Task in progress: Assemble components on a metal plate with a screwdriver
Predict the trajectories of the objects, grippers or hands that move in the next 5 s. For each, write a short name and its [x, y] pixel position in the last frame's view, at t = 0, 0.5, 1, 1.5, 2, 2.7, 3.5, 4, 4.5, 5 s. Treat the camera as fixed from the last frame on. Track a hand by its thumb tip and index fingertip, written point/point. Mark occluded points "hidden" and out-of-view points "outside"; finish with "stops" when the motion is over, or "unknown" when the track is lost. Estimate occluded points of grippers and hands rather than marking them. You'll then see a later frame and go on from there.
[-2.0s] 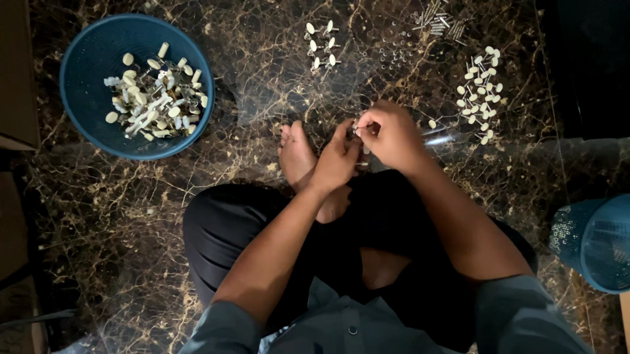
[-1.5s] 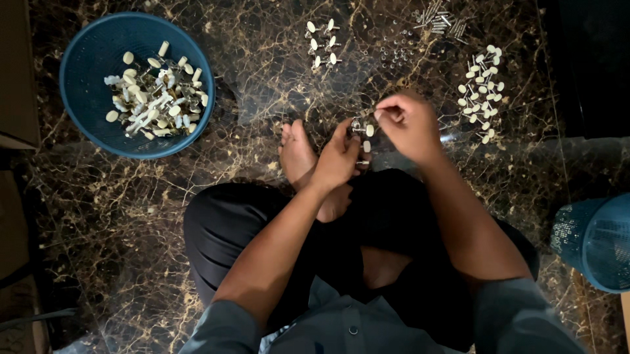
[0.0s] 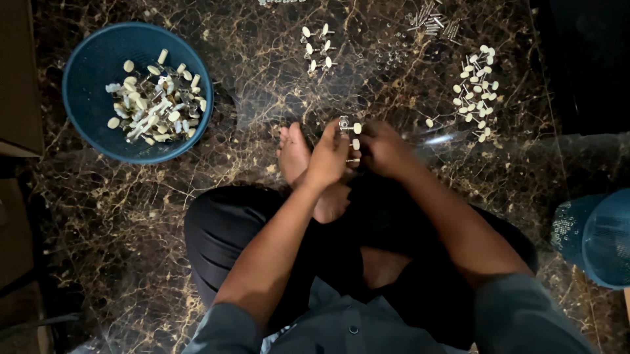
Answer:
black-handled screwdriver: hidden [374, 153] [397, 149] [376, 148] [374, 147] [374, 147] [375, 145] [374, 147] [374, 146] [375, 153]
right hand: [363, 155]/[360, 139] [375, 157]/[375, 148] [396, 168]/[396, 159] [382, 161]/[381, 147] [377, 156]/[379, 143] [377, 155]/[380, 144] [380, 155]/[381, 144] [379, 156]/[379, 144] [379, 155]/[379, 144] [378, 164]/[383, 149]

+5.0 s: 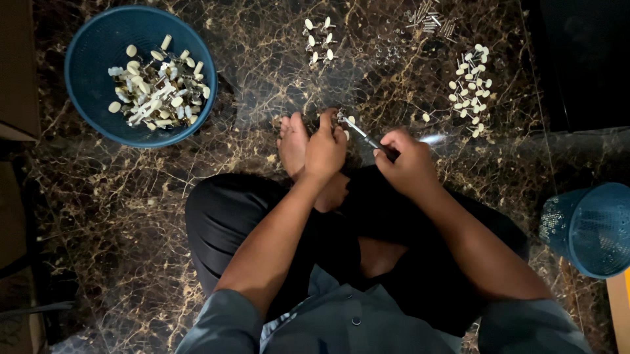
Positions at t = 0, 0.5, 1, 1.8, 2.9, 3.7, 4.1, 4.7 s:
metal tuner plate with three cream knobs: [343, 132] [345, 132] [347, 136] [351, 147] stops
left hand: [343, 130]/[340, 111] [342, 133]/[339, 112] [348, 135]/[344, 120] [350, 149]/[348, 141] [350, 149]/[352, 137] [346, 148]/[349, 138] stops
right hand: [377, 155]/[382, 140] [382, 142]/[373, 128] [363, 129]/[368, 116] [366, 137]/[356, 124] [365, 131]/[364, 111] [358, 137]/[349, 123] [356, 137]/[354, 124] [351, 138]/[353, 113]

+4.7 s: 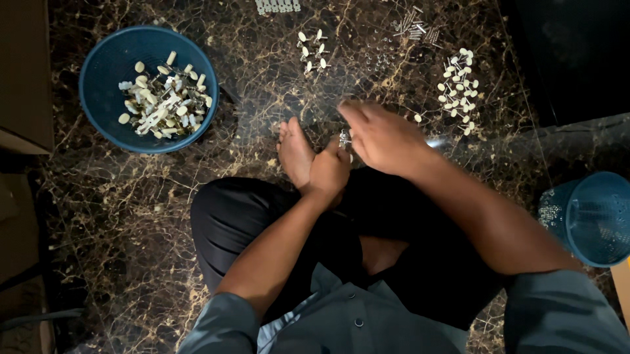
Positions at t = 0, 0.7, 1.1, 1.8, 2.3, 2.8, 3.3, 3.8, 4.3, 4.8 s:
metal tuner plate with three cream knobs: [346, 146] [344, 144] [343, 144] [341, 143] [340, 142] [341, 141] [340, 141] [340, 146] [337, 142] [332, 139]
left hand: [341, 148]/[345, 144] [340, 147]/[342, 139] [339, 149]/[342, 136] [337, 146]/[339, 132] [337, 146]/[338, 132] [337, 147]/[339, 135] [340, 142]/[338, 143] [335, 144]/[339, 146] [332, 141]/[335, 141] [337, 142]/[338, 140]
right hand: [346, 136]/[346, 113] [354, 130]/[338, 110] [350, 126]/[344, 115] [346, 127]/[347, 109] [343, 130]/[339, 117] [344, 135]/[352, 130] [347, 132]/[351, 127] [348, 147]/[351, 141] [344, 144]/[348, 134] [334, 145]/[334, 138]

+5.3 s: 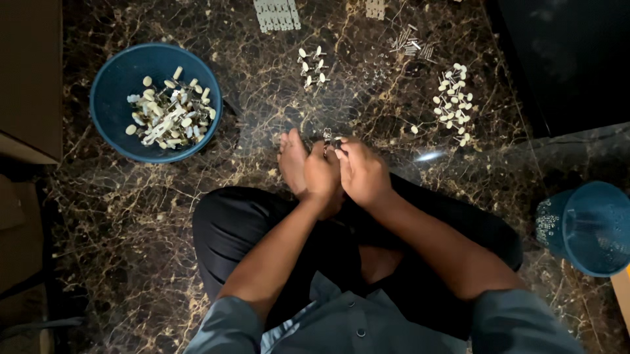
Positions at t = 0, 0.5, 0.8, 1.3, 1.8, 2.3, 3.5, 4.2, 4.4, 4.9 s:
metal tuner plate with three cream knobs: [331, 148] [328, 144] [335, 140] [328, 145] [318, 135] [305, 122] [321, 62] stops
black-handled screwdriver: hidden [358, 136] [369, 130] [353, 140] [357, 132] stops
left hand: [328, 148]/[330, 147] [327, 141]/[325, 138] [331, 133]/[329, 118] [325, 134]/[336, 134] [318, 136]/[318, 134] [296, 119]/[305, 120] [296, 121]/[304, 129] [308, 120]/[308, 126] [311, 123]/[310, 128] [350, 162]/[339, 166]
right hand: [335, 152]/[342, 146] [358, 144]/[359, 141] [373, 141]/[368, 128] [349, 158]/[348, 150] [345, 145]/[348, 143] [316, 143]/[312, 136] [293, 90]/[300, 89] [362, 127]/[366, 127] [379, 135]/[382, 133] [391, 56]/[394, 51]

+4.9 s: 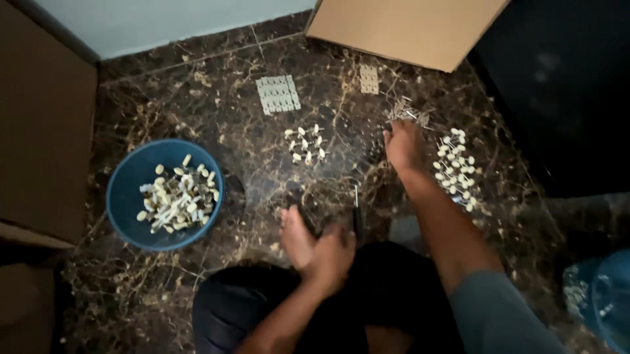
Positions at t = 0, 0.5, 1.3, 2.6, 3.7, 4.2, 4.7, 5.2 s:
perforated metal plate: [375, 80] [375, 80] [380, 81] [337, 203] [343, 209] stops
tuning key with cream knob: hidden hidden hidden hidden [418, 189] [395, 195] [371, 215] [358, 212]
left hand: [352, 233]/[342, 235] [358, 236]/[354, 235] [354, 230]/[350, 229] [338, 209]/[345, 213] [344, 214]/[355, 210] [342, 205]/[354, 208] [341, 209]/[352, 211] [342, 212]/[351, 221]
right hand: [386, 128]/[389, 123] [379, 100]/[377, 85] [379, 107]/[379, 114] [404, 202]/[404, 203] [415, 193]/[418, 192] [396, 201]/[400, 198] [371, 218]/[370, 200] [359, 206]/[355, 199]

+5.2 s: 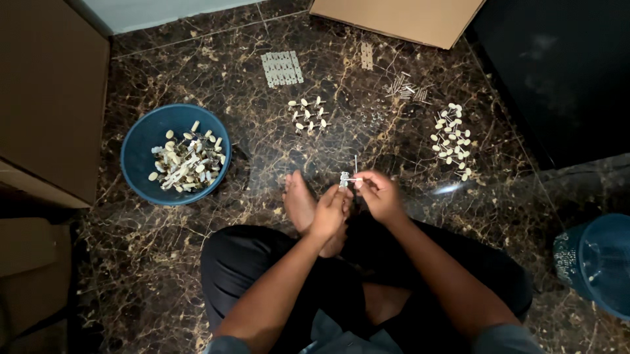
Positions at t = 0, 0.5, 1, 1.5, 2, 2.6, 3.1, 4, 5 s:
left hand: [342, 187]/[351, 195] [342, 189]/[351, 197] [341, 188]/[350, 197] [341, 191]/[350, 201] [336, 191]/[346, 199] [338, 187]/[349, 189] [340, 184]/[352, 189] [345, 183]/[357, 188] [344, 183]/[344, 169]
right hand: [358, 179]/[355, 172] [355, 181]/[348, 175] [352, 186]/[342, 186] [351, 187]/[340, 185] [352, 189]/[340, 186] [379, 165]/[379, 162] [401, 116]/[402, 114] [392, 101]/[391, 100] [351, 176]/[351, 170]

